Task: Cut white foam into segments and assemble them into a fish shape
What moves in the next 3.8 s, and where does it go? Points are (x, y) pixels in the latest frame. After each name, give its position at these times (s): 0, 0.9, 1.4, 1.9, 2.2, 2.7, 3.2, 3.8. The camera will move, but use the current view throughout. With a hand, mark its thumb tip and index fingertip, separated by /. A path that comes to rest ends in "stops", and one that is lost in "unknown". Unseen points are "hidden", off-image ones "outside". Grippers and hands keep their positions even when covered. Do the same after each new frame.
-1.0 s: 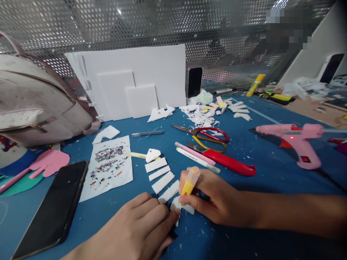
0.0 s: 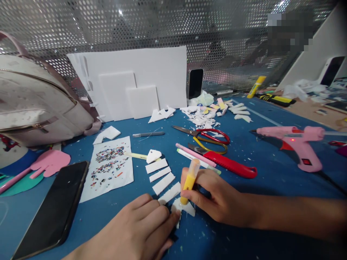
yellow marker with clear cap: (190, 181) (191, 184) (197, 188) (196, 192) (195, 192) (204, 192) (206, 192) (197, 199)
right hand: (184, 192)/(189, 197) (184, 195)/(190, 202) (188, 202)/(191, 207) (190, 208)/(191, 211) (190, 207)/(192, 210) (192, 209)/(193, 212) (192, 208)/(193, 213) (193, 215)/(194, 219)

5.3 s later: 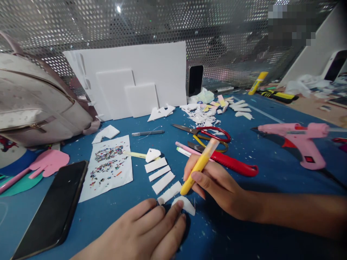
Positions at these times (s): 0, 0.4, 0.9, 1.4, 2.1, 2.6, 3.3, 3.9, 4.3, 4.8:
left hand: (174, 244)/(187, 219) (179, 243)/(185, 210) (174, 240)/(191, 221) (179, 252)/(185, 214) (174, 238)/(183, 210) (174, 232)/(184, 209) (173, 228)/(184, 208) (169, 233)/(183, 218) (170, 233)/(183, 218) (168, 237)/(183, 219)

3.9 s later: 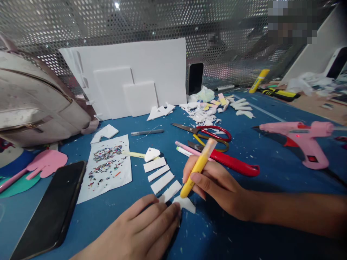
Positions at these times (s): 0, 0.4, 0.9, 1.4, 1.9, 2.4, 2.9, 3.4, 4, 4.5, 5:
left hand: (169, 236)/(183, 220) (170, 235)/(183, 220) (168, 240)/(184, 220) (171, 238)/(184, 219) (168, 243)/(184, 220) (168, 242)/(183, 218) (177, 246)/(187, 218) (178, 239)/(187, 208) unknown
right hand: (191, 173)/(188, 184) (190, 173)/(190, 186) (190, 174)/(190, 187) (190, 173)/(190, 185) (191, 172)/(192, 185) (191, 172)/(188, 185) (190, 170)/(186, 180) (193, 168)/(190, 179) (193, 164)/(192, 175) stops

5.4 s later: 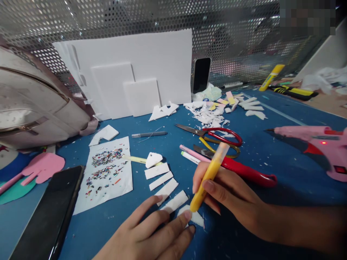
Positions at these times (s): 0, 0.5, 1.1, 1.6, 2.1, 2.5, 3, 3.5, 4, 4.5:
left hand: (178, 253)/(194, 229) (178, 249)/(194, 230) (175, 255)/(192, 228) (175, 244)/(191, 221) (175, 256)/(195, 233) (179, 253)/(194, 232) (181, 252)/(193, 233) (183, 257)/(194, 231) outside/(191, 231) (177, 254)/(190, 233)

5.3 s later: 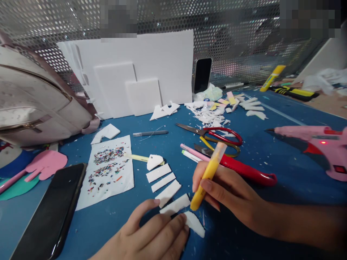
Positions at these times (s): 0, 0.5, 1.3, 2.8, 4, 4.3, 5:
yellow marker with clear cap: (208, 176) (208, 176) (208, 176) (207, 177) (205, 181) (205, 182) (207, 206)
left hand: (181, 259)/(188, 230) outside/(189, 234) outside/(192, 238) outside/(189, 235) outside/(191, 236) (177, 257)/(192, 241) (175, 242)/(191, 237)
right hand: (200, 181)/(198, 193) (200, 180)/(198, 193) (199, 180)/(198, 192) (199, 180)/(198, 192) (195, 190)/(196, 201) (191, 196)/(195, 203) (196, 221)/(196, 227)

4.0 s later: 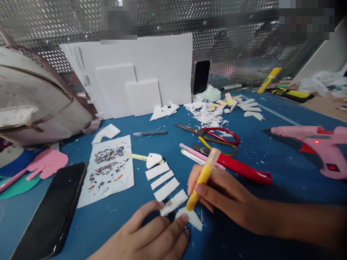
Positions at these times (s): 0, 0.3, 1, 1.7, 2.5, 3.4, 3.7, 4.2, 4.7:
yellow marker with clear cap: (203, 179) (203, 180) (205, 203) (205, 209) (196, 145) (242, 161) hidden hidden hidden
segmented white foam fish: (166, 190) (166, 190) (166, 190) (166, 190) (168, 194) (169, 194) (176, 168) (166, 156) (182, 139)
left hand: (177, 259)/(189, 231) (176, 250)/(190, 236) (174, 236)/(190, 232) (174, 252)/(188, 234) (147, 180)/(157, 164) (158, 161)/(152, 157) (150, 123)/(157, 116) unknown
right hand: (193, 186)/(195, 198) (190, 192)/(193, 199) (194, 216)/(194, 221) (193, 226)/(195, 230) (202, 157)/(199, 156) (164, 143)/(162, 136) (150, 96)/(134, 123) unknown

